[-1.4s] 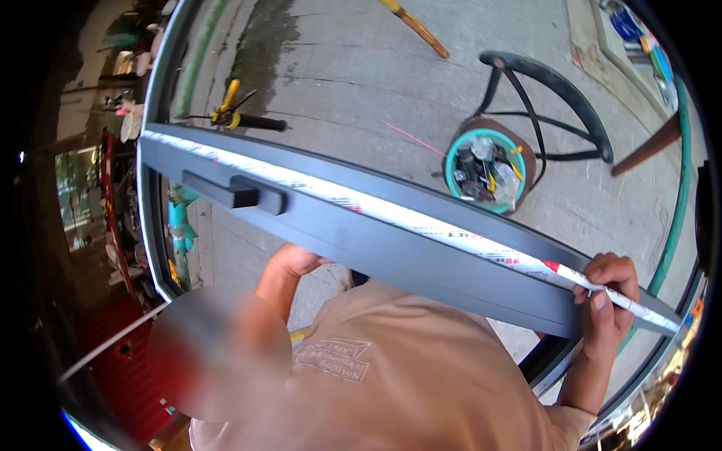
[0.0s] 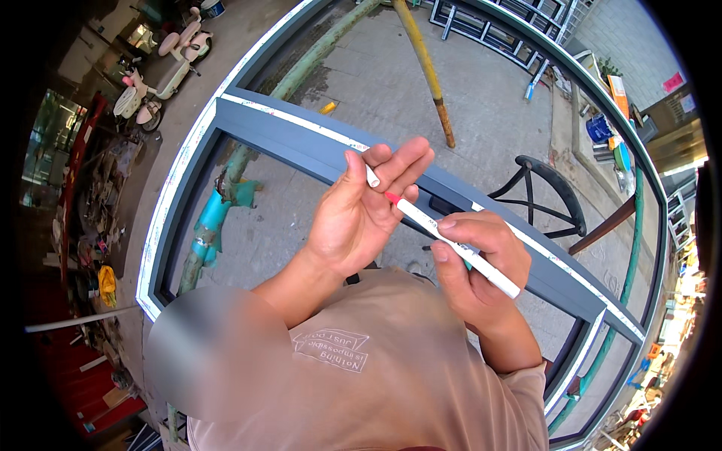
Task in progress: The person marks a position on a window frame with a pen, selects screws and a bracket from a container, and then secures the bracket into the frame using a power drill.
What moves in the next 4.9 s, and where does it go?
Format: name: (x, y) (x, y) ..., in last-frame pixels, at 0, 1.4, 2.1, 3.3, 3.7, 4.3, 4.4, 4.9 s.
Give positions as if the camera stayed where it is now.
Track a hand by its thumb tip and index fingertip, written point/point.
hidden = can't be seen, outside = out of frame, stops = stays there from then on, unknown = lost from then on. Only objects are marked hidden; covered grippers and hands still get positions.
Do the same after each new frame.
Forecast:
white marker pen with red tip: (453, 245) (473, 298) hidden hidden hidden (479, 204) (469, 226) (471, 236)
grey window sash with black handle: (412, 214) (424, 208) (462, 159) hidden hidden (118, 349) (108, 347) hidden
left hand: (343, 152)/(387, 148) (435, 202)/(438, 183) (467, 193)/(481, 172) unknown
right hand: (432, 241)/(447, 229) (472, 300)/(462, 298) (517, 259)/(514, 260) unknown

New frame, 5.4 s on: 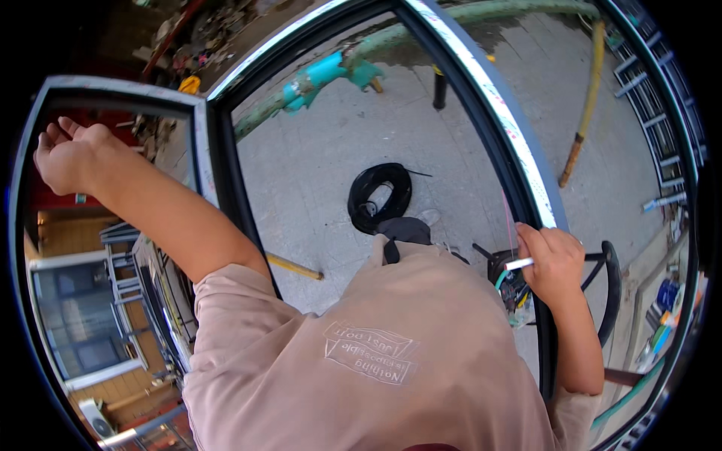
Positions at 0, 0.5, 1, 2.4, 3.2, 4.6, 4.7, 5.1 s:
white marker pen with red tip: (520, 264) (475, 306) (449, 324) (433, 298) (454, 290) hidden hidden hidden
left hand: (40, 152)/(40, 144) (545, 104)/(556, 101) (558, 227)/(564, 221) (571, 309)/(585, 302) (545, 361)/(588, 351) (539, 373)/(598, 348) (539, 373)/(597, 350) (549, 363)/(603, 342)
right hand: (523, 243)/(521, 230) (484, 294)/(498, 282) (441, 325)/(444, 328) (426, 299)/(424, 296) (443, 293)/(446, 291) (518, 302)/(520, 311) (518, 303)/(519, 306) (522, 286)/(524, 286)

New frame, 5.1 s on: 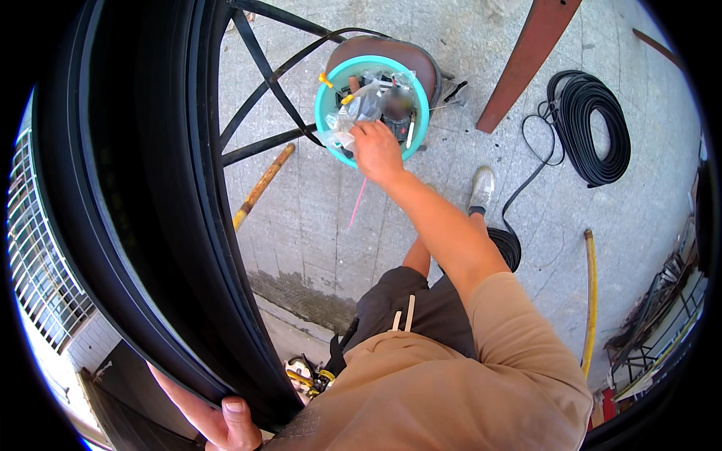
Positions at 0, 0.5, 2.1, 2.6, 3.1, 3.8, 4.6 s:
grey and red cordless drill: (394, 116) (394, 116) (394, 116) (394, 116) (394, 116) (381, 121) (374, 122)
crumpled white plastic bag: (363, 106) (349, 97) (347, 90) stops
right hand: (357, 142)/(355, 135) (345, 120)/(361, 92) (358, 151)/(359, 130) (379, 145)/(383, 138) (392, 129)/(399, 119) (372, 106)/(396, 105) (387, 113)/(391, 103)

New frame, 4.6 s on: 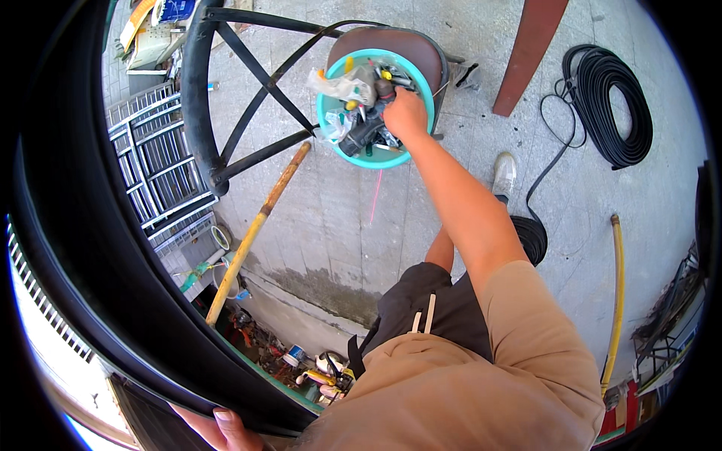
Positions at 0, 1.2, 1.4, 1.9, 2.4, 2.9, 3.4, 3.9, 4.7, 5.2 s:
grey and red cordless drill: (376, 117) (394, 117) (394, 117) (376, 123) (376, 121) (409, 146) (514, 248) (509, 276) (556, 227) (548, 251)
right hand: (393, 105)/(397, 94) (346, 131)/(348, 124) (357, 137)/(358, 130) (386, 117)/(394, 103) (375, 116)/(397, 98) (409, 150)/(425, 134) (532, 240)/(519, 220) (510, 268)/(498, 239) (536, 240)/(533, 226) (530, 266)/(528, 255)

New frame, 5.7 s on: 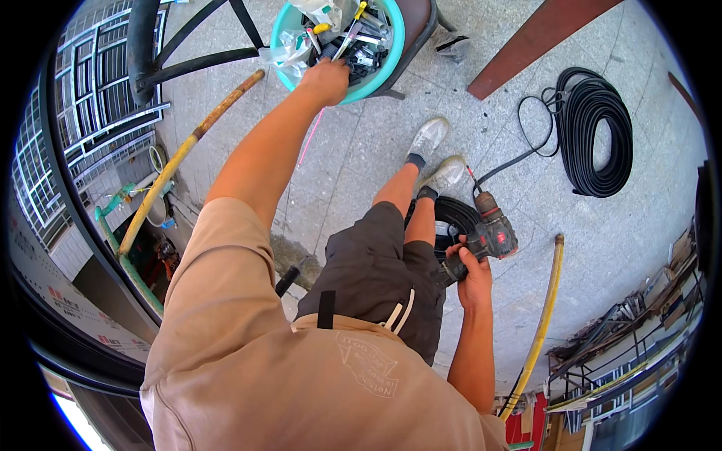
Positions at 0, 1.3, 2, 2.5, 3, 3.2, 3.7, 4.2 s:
grey and red cordless drill: (485, 240) (481, 235) (479, 229) (480, 232) (475, 229) stops
small clear bag of hardware: (364, 56) (364, 56) (364, 56) (364, 56) (364, 56) (367, 64) (360, 40) (363, 33)
left hand: (335, 83)/(344, 74) (332, 78)/(339, 71) (338, 77)/(337, 76) (343, 66)/(341, 57) (351, 71)/(333, 55) (353, 82)/(344, 68) (348, 58)/(345, 57) (344, 47)/(345, 45)

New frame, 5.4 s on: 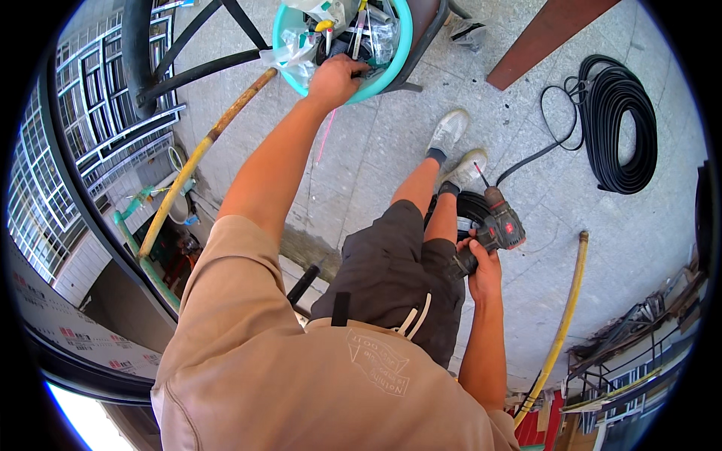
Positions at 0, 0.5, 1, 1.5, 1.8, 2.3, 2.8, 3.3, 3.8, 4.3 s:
left hand: (356, 80)/(364, 67) (358, 77)/(355, 69) (362, 67)/(351, 66) (372, 66)/(361, 68) (364, 71)/(357, 70) (373, 62)/(361, 60) (375, 66)/(364, 62) (371, 72)/(360, 70) (361, 73)/(357, 65) (369, 72)/(352, 67)

